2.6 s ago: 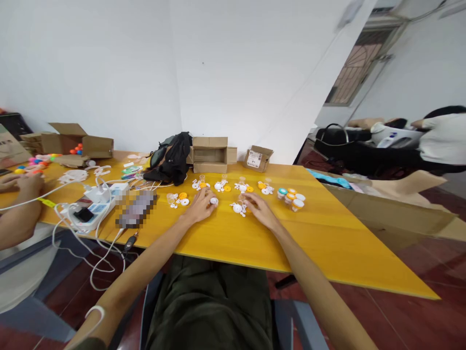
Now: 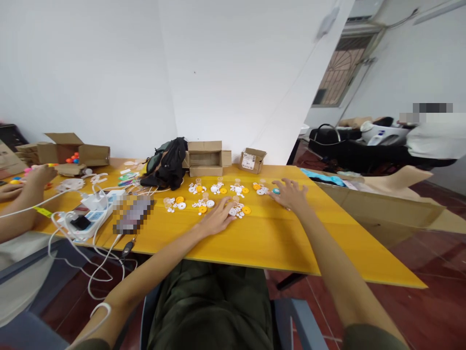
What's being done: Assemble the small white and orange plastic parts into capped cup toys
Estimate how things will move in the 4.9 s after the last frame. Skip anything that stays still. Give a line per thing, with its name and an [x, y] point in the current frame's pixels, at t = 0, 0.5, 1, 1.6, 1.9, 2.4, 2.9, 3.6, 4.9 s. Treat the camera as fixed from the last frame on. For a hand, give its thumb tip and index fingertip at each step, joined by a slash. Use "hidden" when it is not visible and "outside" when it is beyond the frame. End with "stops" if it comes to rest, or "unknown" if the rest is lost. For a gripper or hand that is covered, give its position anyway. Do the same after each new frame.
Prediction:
bunch of capped cup toys: [282, 195] [296, 203] [301, 207] stops
clear plastic toy cup: hidden hidden hidden hidden hidden [303, 232] [251, 232] [240, 227] [237, 227]
orange toy cap: hidden hidden hidden hidden hidden [302, 228] [251, 229] [234, 225] [233, 224]
white toy top disc: hidden hidden hidden hidden [311, 208] [302, 226] [251, 227] [232, 224] hidden
left hand: [234, 218]/[239, 206] [233, 218]/[239, 206] [228, 215]/[234, 208] [210, 212]/[212, 200] [210, 215]/[212, 201] [214, 205]/[215, 198] [247, 234]/[249, 218] [237, 229]/[238, 224] [236, 225]/[237, 222]
right hand: [267, 192]/[269, 187] [281, 202]/[283, 200] [259, 206]/[260, 195] [280, 212]/[278, 204] [305, 218]/[303, 210] [294, 227]/[293, 221] [247, 234]/[248, 223] [234, 228]/[235, 228] [230, 230]/[236, 227]

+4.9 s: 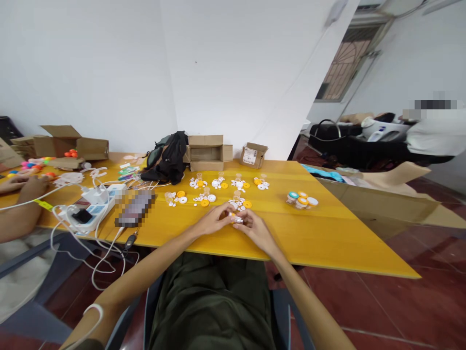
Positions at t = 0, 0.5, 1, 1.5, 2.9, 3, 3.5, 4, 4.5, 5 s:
orange toy cap: [234, 218] [233, 218] [232, 217] [232, 217] [231, 217] [231, 218] [231, 217] [230, 215] [229, 215] [222, 207]
white toy top disc: hidden hidden [229, 217] [229, 217] hidden hidden hidden [227, 215] [225, 210] [223, 206]
left hand: [237, 218]/[237, 215] [238, 219]/[237, 214] [240, 224]/[237, 215] [241, 225]/[237, 217] [236, 212]/[232, 218] [236, 211]/[232, 218] [236, 212]/[233, 218] [239, 219]/[236, 219] [236, 214]/[234, 218] [229, 209]/[229, 211]
right hand: [230, 224]/[236, 221] [231, 224]/[236, 220] [231, 223]/[235, 220] [231, 223]/[233, 219] [234, 218]/[234, 220] [233, 220]/[235, 219] [232, 221]/[235, 217] [233, 221]/[236, 222] [233, 221]/[236, 219] [241, 214]/[239, 212]

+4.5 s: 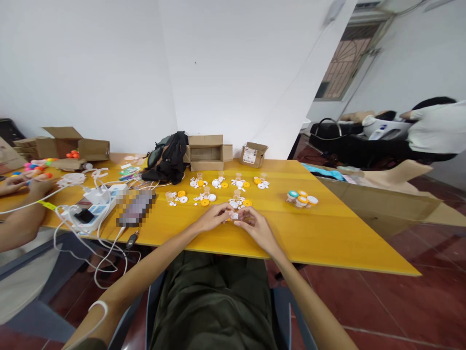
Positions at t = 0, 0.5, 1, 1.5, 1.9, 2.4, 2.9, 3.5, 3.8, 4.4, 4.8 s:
orange toy cap: [229, 214] [222, 206] [218, 202] [219, 202] hidden hidden hidden hidden hidden [224, 204] [223, 204]
white toy top disc: [225, 209] [223, 205] [221, 199] [222, 200] [223, 201] [224, 202] stops
bunch of loose white and orange parts with clear cup: [240, 201] [240, 201] [240, 201] [236, 202] [245, 202] [257, 202] [270, 203] stops
left hand: [236, 213]/[234, 217] [229, 208]/[229, 210] [218, 197]/[223, 201] [218, 197]/[223, 202] [219, 198]/[224, 202] [221, 199]/[225, 203] [221, 198]/[226, 203] [222, 200]/[226, 204] [223, 200]/[226, 205] [233, 208]/[229, 202] [233, 210]/[229, 204]
right hand: [233, 220]/[236, 218] [241, 213]/[240, 211] [239, 203]/[236, 198] [229, 202]/[227, 202] [240, 200]/[238, 202] [255, 197]/[254, 201] [237, 194]/[230, 194] [257, 200]/[253, 205] [258, 198]/[254, 201] [225, 200]/[227, 206] [225, 205]/[225, 206]

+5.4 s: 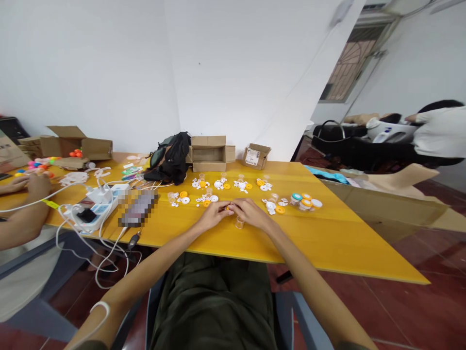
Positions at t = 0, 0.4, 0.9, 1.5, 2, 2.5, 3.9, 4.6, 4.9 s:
left hand: [236, 213]/[238, 210] [236, 211]/[238, 212] [235, 212]/[238, 213] [232, 216]/[233, 211] [231, 208]/[233, 202] [234, 197]/[230, 197] [233, 198]/[232, 196] [235, 199]/[229, 198] [236, 201]/[229, 198]
right hand: [229, 207]/[229, 215] [227, 206]/[228, 215] [228, 207]/[230, 216] [229, 202]/[234, 210] [229, 205]/[231, 202] [233, 201]/[237, 202] [229, 200]/[225, 195] [231, 200]/[232, 201] [233, 197]/[231, 200]

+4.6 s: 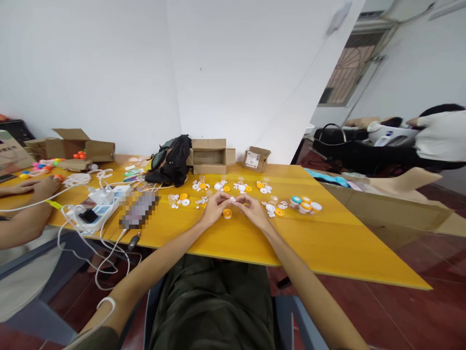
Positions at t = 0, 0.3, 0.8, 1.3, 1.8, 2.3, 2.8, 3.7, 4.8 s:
right hand: [231, 202]/[232, 203] [233, 199]/[231, 202] [234, 197]/[236, 208] [236, 196]/[237, 209] [236, 196]/[239, 209] [235, 197]/[238, 209] [234, 199]/[237, 210] [237, 194]/[237, 205] [233, 200]/[232, 203]

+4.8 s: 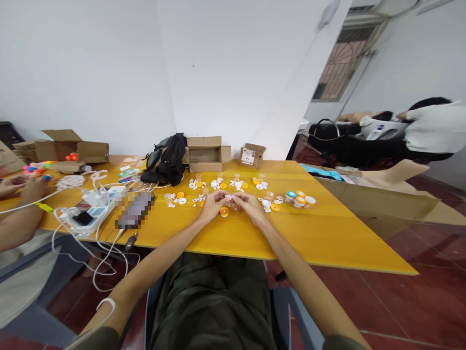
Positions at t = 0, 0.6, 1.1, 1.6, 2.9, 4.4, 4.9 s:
orange toy cap: [224, 211] [224, 211] [224, 211] [224, 211] [224, 211] [227, 199] [226, 201]
white toy top disc: [229, 197] [230, 198] [231, 200] [238, 201] hidden [234, 199] [239, 193]
left hand: [233, 199]/[229, 197] [235, 203]/[231, 199] [232, 203]/[231, 198] [231, 205]/[233, 202] [229, 216]/[230, 211] [230, 203]/[232, 195] [227, 204]/[232, 200]
right hand: [229, 197]/[228, 200] [229, 195]/[234, 208] [231, 193]/[235, 206] [237, 200]/[236, 205] [234, 202]/[234, 204] [232, 197]/[231, 199] [239, 190]/[240, 191]

